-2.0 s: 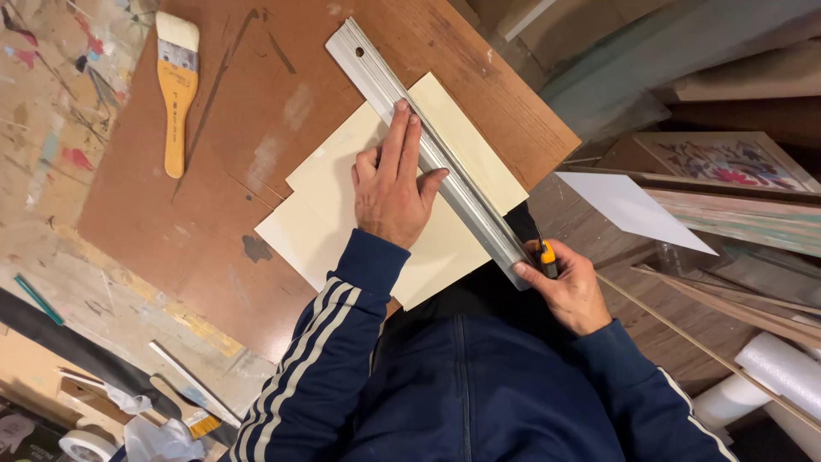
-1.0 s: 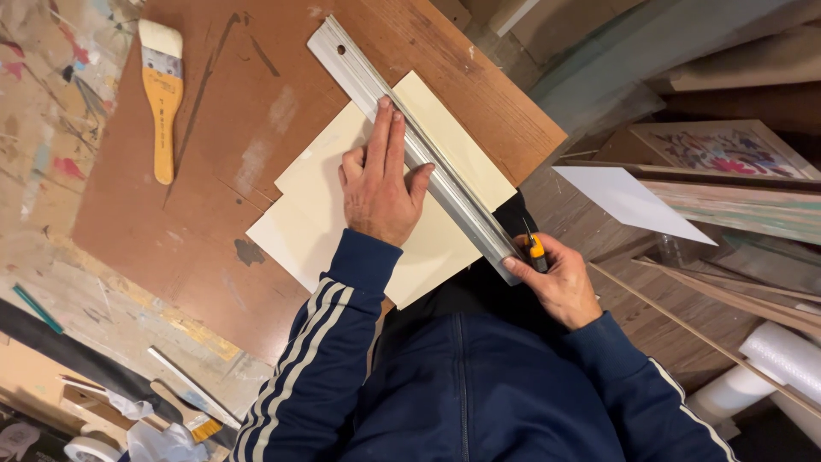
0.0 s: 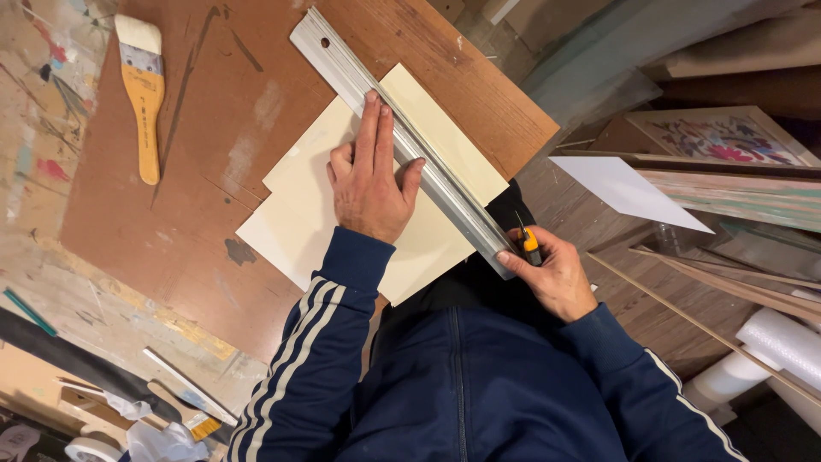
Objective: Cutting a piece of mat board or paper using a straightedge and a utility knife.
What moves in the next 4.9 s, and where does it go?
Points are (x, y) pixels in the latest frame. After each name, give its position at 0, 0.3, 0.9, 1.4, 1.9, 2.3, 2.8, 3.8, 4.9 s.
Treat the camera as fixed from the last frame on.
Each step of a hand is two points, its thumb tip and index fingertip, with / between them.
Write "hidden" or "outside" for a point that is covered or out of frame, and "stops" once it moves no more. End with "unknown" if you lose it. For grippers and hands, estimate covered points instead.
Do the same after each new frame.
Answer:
silver metal straightedge: (407, 142) (406, 144) (406, 144) (410, 146) (398, 141) (388, 141) (396, 140) (402, 137) (411, 134)
yellow and black utility knife: (531, 249) (530, 249) (530, 250) (584, 232) (565, 184) (396, 128) (389, 121) (477, 221) (449, 154)
left hand: (420, 160)/(384, 111) (420, 159)/(384, 109) (421, 160)/(384, 109) (427, 165)/(386, 111) (455, 196)/(379, 114) (463, 205)/(375, 107) (466, 201)/(376, 103) (460, 190)/(372, 99) (474, 196)/(387, 103)
right hand: (501, 257)/(508, 241) (500, 257)/(507, 241) (500, 257)/(507, 243) (572, 218)/(564, 209) (555, 210)/(566, 173) (404, 146)/(383, 103) (398, 141)/(378, 100) (496, 234)/(473, 201) (461, 174)/(442, 139)

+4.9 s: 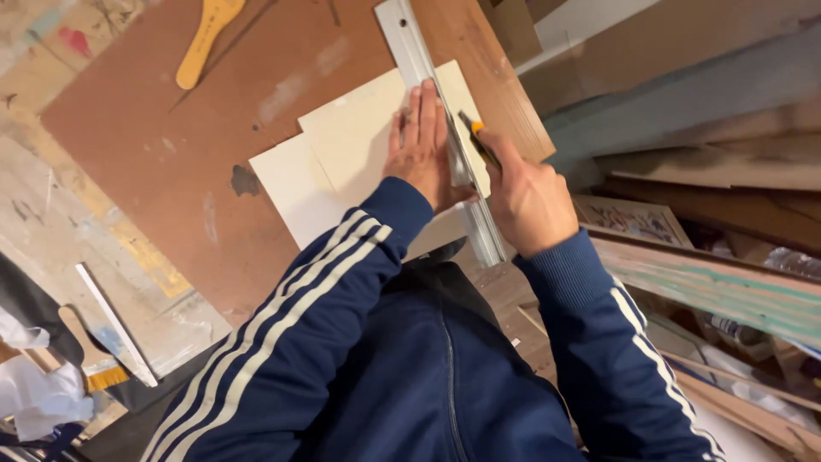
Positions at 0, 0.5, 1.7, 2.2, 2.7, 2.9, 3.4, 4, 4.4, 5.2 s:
yellow and black utility knife: (485, 148) (455, 100) (532, 255) (464, 109) (453, 97) (455, 104) (493, 196) (501, 214) (542, 280) (450, 86)
right hand: (489, 167)/(483, 134) (460, 116)/(453, 83) (540, 271)/(530, 241) (470, 131)/(466, 93) (458, 119)/(453, 86) (463, 124)/(456, 93) (512, 220)/(498, 182) (514, 234)/(506, 204) (553, 296)/(553, 276) (453, 110)/(455, 70)

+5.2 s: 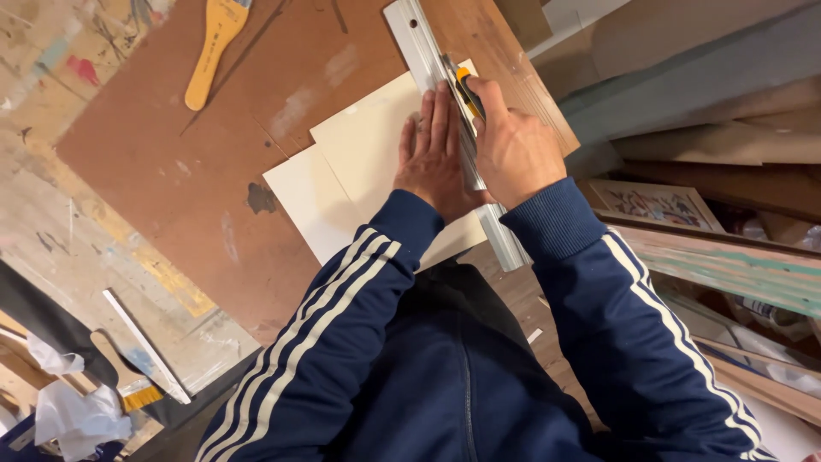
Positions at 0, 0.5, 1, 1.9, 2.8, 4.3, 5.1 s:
silver metal straightedge: (458, 133) (459, 128) (464, 135) (429, 141) (213, 263) stops
yellow and black utility knife: (471, 99) (491, 135) (544, 262) (548, 263) (323, 235) (261, 293) (261, 293)
cream layered mat board: (399, 175) (399, 175) (399, 175) (399, 175) (399, 175) (423, 175) (453, 147)
left hand: (503, 197)/(446, 98) (502, 194)/(450, 96) (500, 197)/(449, 94) (466, 185)/(395, 125) (332, 245)/(288, 210) (399, 237)/(366, 219) (467, 208)/(442, 162)
right hand: (475, 122)/(476, 81) (499, 174)/(495, 122) (563, 282)/(546, 254) (507, 287)/(523, 270) (347, 280)/(351, 250) (552, 88)/(558, 67) (541, 76)/(536, 82)

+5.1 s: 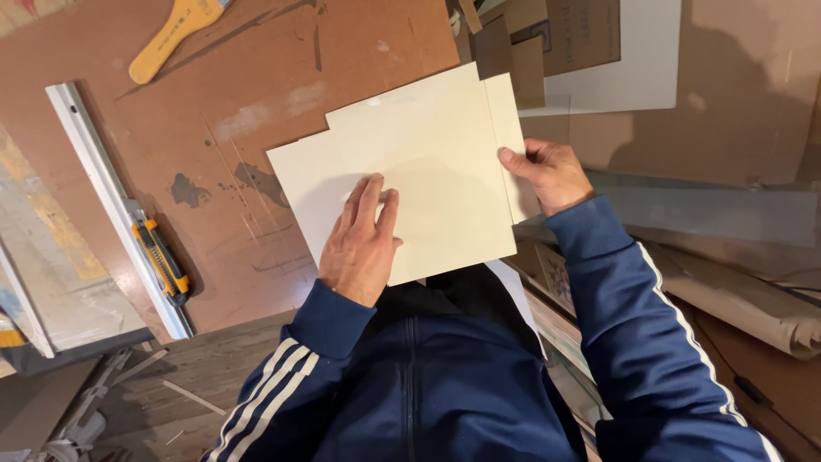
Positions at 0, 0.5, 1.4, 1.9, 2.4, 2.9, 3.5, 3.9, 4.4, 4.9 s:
yellow and black utility knife: (159, 254) (159, 254) (159, 254) (159, 254) (159, 254) (159, 254) (159, 254) (181, 240) (169, 234) (198, 253)
cream layered mat board: (408, 180) (406, 178) (407, 182) (409, 175) (411, 179) (398, 198) (368, 196) (368, 194) (362, 182) (362, 182)
left hand: (398, 240)/(390, 191) (394, 238)/(392, 191) (399, 242)/(394, 192) (398, 238)/(394, 190) (399, 241)/(396, 191) (292, 248)/(265, 219) (199, 234)/(149, 220) (172, 227)/(152, 217) (202, 234)/(162, 226) (211, 240)/(194, 227)
right hand: (504, 150)/(499, 152) (509, 153)/(493, 151) (499, 102)/(491, 105) (505, 145)/(500, 149) (506, 155)/(501, 150) (482, 182)/(486, 164) (453, 192)/(460, 176) (468, 190)/(482, 174) (502, 198)/(507, 191) (297, 268)/(303, 243)

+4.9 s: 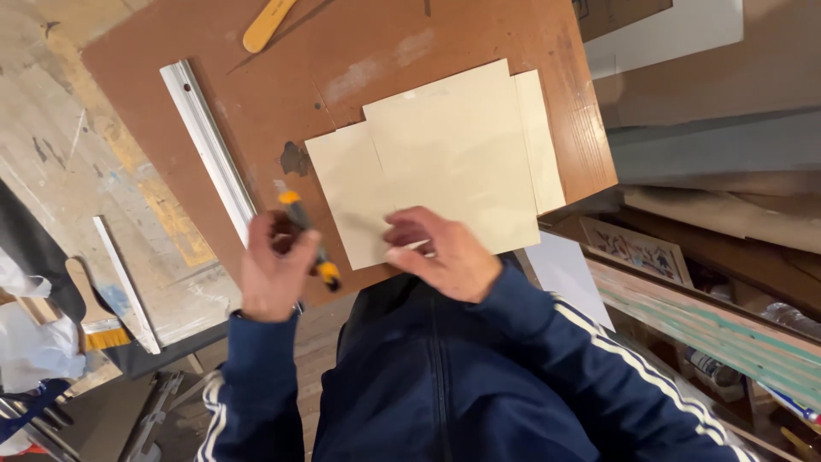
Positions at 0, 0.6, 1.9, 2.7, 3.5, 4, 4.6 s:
silver metal straightedge: (230, 189) (229, 187) (468, 108) (522, 132) stops
yellow and black utility knife: (309, 240) (417, 236) (523, 261) (552, 272) (551, 270) stops
left hand: (306, 233)/(286, 224) (278, 254)/(243, 245) (465, 163)/(447, 146) (509, 169)/(508, 91) stops
right hand: (394, 250)/(394, 227) (412, 234)/(388, 242) (478, 273)/(487, 254) (515, 284)/(522, 270) stops

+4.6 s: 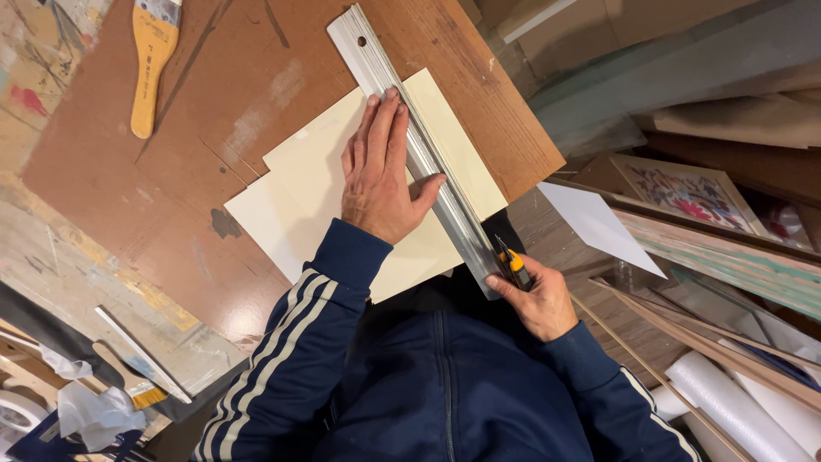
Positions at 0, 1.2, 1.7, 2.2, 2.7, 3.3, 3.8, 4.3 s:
yellow and black utility knife: (516, 267) (591, 227) (459, 123) (416, 122) (420, 127) (425, 138) (458, 193) (432, 131)
left hand: (439, 180)/(397, 108) (443, 184)/(401, 111) (448, 203)/(402, 114) (447, 202)/(402, 111) (450, 204)/(397, 113) (453, 211)/(393, 112) stops
right hand: (490, 281)/(496, 265) (582, 217)/(582, 207) (474, 164)/(467, 114) (434, 166)/(423, 108) (439, 176)/(426, 121) (437, 202)/(433, 129) (484, 236)/(465, 184) (443, 179)/(443, 117)

